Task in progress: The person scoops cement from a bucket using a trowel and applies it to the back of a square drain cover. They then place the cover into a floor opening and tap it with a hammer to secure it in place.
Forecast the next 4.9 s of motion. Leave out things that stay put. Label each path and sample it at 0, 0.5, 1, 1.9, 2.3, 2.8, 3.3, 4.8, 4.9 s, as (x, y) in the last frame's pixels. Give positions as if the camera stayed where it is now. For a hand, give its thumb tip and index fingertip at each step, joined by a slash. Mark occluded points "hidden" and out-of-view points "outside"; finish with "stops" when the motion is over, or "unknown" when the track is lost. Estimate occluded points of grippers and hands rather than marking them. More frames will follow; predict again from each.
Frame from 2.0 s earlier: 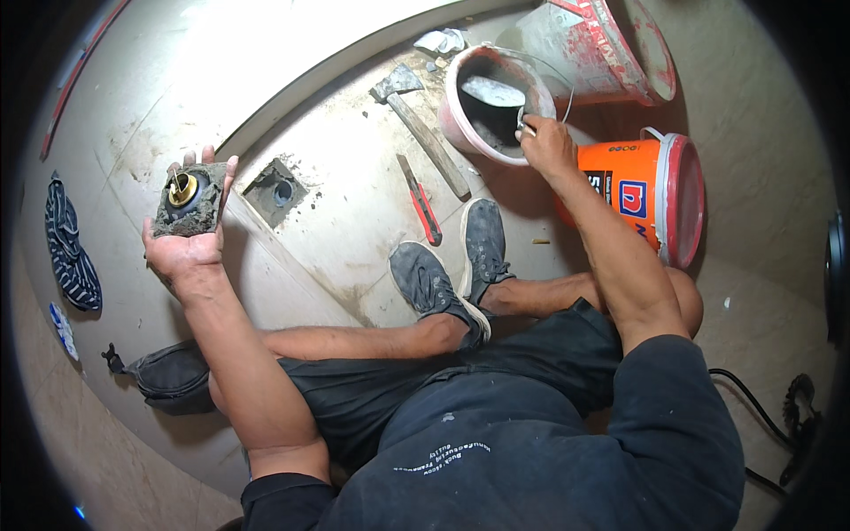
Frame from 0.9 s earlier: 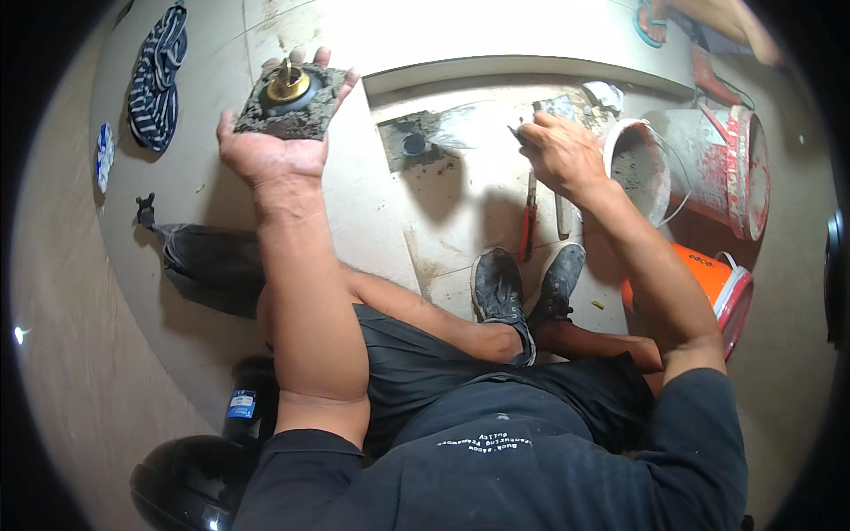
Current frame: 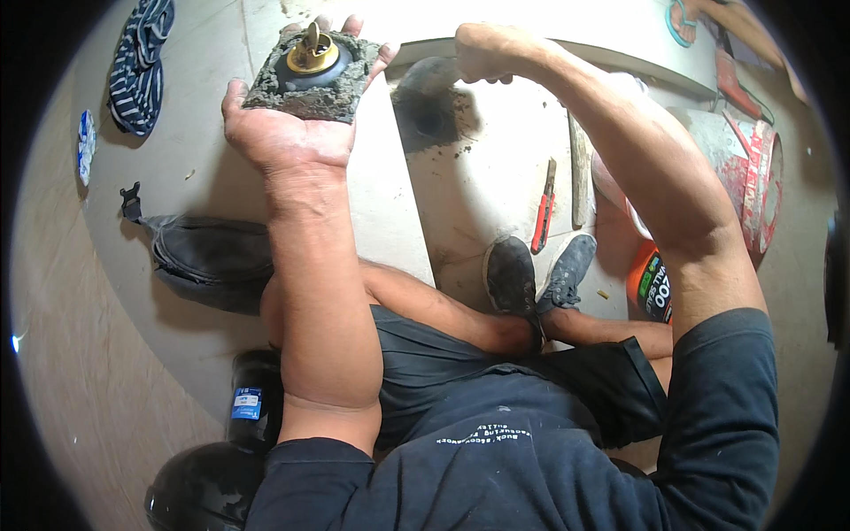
square drain cover: (313, 74) (316, 77) (321, 68) (327, 79) (330, 78) (332, 77) (400, 81) (434, 124) (431, 125)
wooden-handled trowel: (436, 76) (607, 93) (658, 198) (648, 200) stops
left hand: (243, 80)/(300, 25) (242, 80)/(308, 29) (255, 75)/(318, 25) (263, 79)/(319, 31) (266, 78)/(320, 30) (272, 76)/(330, 30) (330, 69)/(394, 44) (428, 150)/(421, 154) (427, 151)/(418, 157)
right hand: (478, 66)/(484, 71) (634, 148)/(637, 161) (687, 208)/(686, 199) (411, 127)/(417, 105) (403, 125)/(402, 110) (414, 127)/(411, 114) (437, 130)/(452, 95) (460, 116)/(464, 113) (457, 114)/(464, 112)

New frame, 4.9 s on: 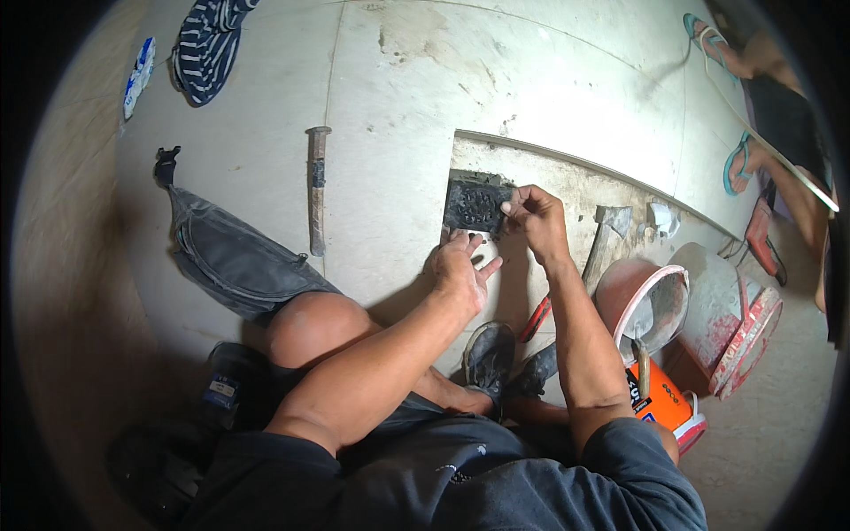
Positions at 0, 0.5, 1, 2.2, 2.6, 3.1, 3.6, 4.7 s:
left hand: (465, 232)/(453, 227) (462, 229)/(450, 227) (489, 238)/(480, 215) (455, 210)/(466, 166) (457, 211)/(466, 168) (459, 212)/(465, 170) (467, 216)/(461, 171) unknown
right hand: (503, 204)/(511, 205) (493, 192)/(501, 194) (490, 187)/(497, 186) (493, 182)/(497, 183) (493, 183)/(498, 183) (494, 186)/(496, 183) (501, 176)/(494, 168) (489, 216)/(493, 187)

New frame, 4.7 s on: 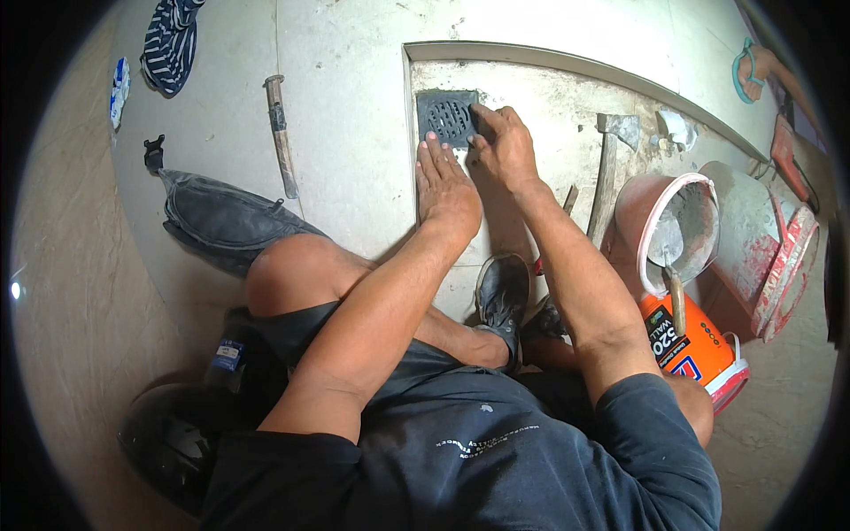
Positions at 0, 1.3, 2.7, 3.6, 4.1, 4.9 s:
wooden-handled hammer: (607, 175) (625, 168) (590, 246) (539, 231) (537, 223) (535, 201)
right hand: (479, 140)/(476, 109) (606, 147)/(615, 143) (590, 262)/(592, 220) (563, 257)/(550, 228) (560, 250)/(550, 220) (556, 233)/(548, 198)

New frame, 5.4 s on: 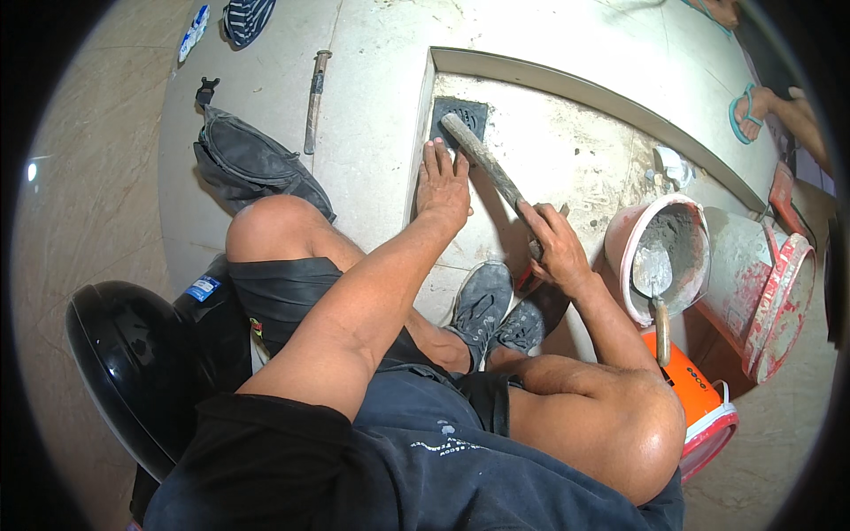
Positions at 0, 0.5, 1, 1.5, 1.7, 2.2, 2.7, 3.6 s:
wooden-handled hammer: (501, 181) (494, 171) (499, 173) (536, 180) (571, 186) (580, 184) (585, 164) (583, 197)
left hand: (467, 207)/(457, 153) (466, 207)/(455, 154) (467, 208)/(458, 149) (467, 207)/(459, 146) (466, 202)/(456, 145) (408, 55)/(396, 35) (413, 51)/(397, 32) (415, 55)/(404, 35)
right hand: (534, 244)/(524, 201) (526, 239)/(519, 195) (531, 244)/(525, 196) (543, 246)/(550, 206) (552, 245)/(573, 203) (557, 238)/(578, 203) (558, 191)/(548, 161) (451, 133)/(457, 109)

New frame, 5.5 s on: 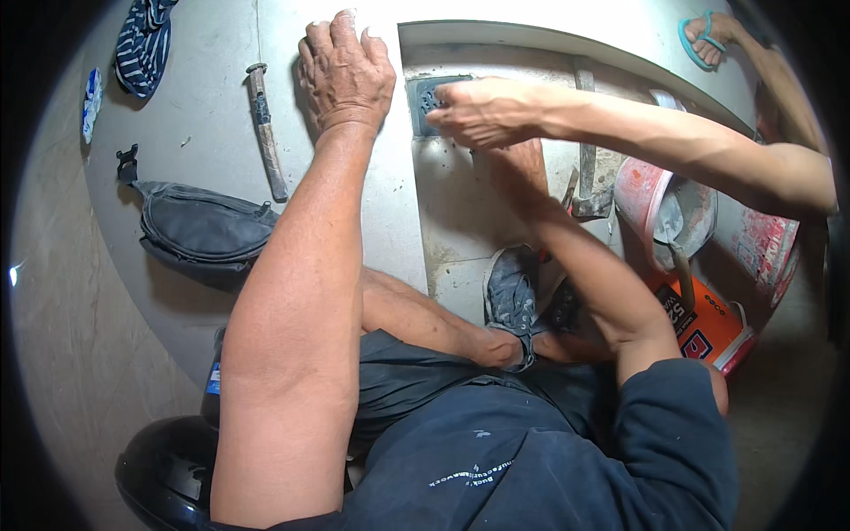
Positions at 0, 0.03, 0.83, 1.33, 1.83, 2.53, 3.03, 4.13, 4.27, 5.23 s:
right hand: (479, 149)/(467, 125) (477, 154)/(466, 133) (482, 174)/(479, 160) (493, 172)/(481, 143) (493, 179)/(481, 142) (527, 278)/(526, 272) (533, 271)/(532, 266) stops

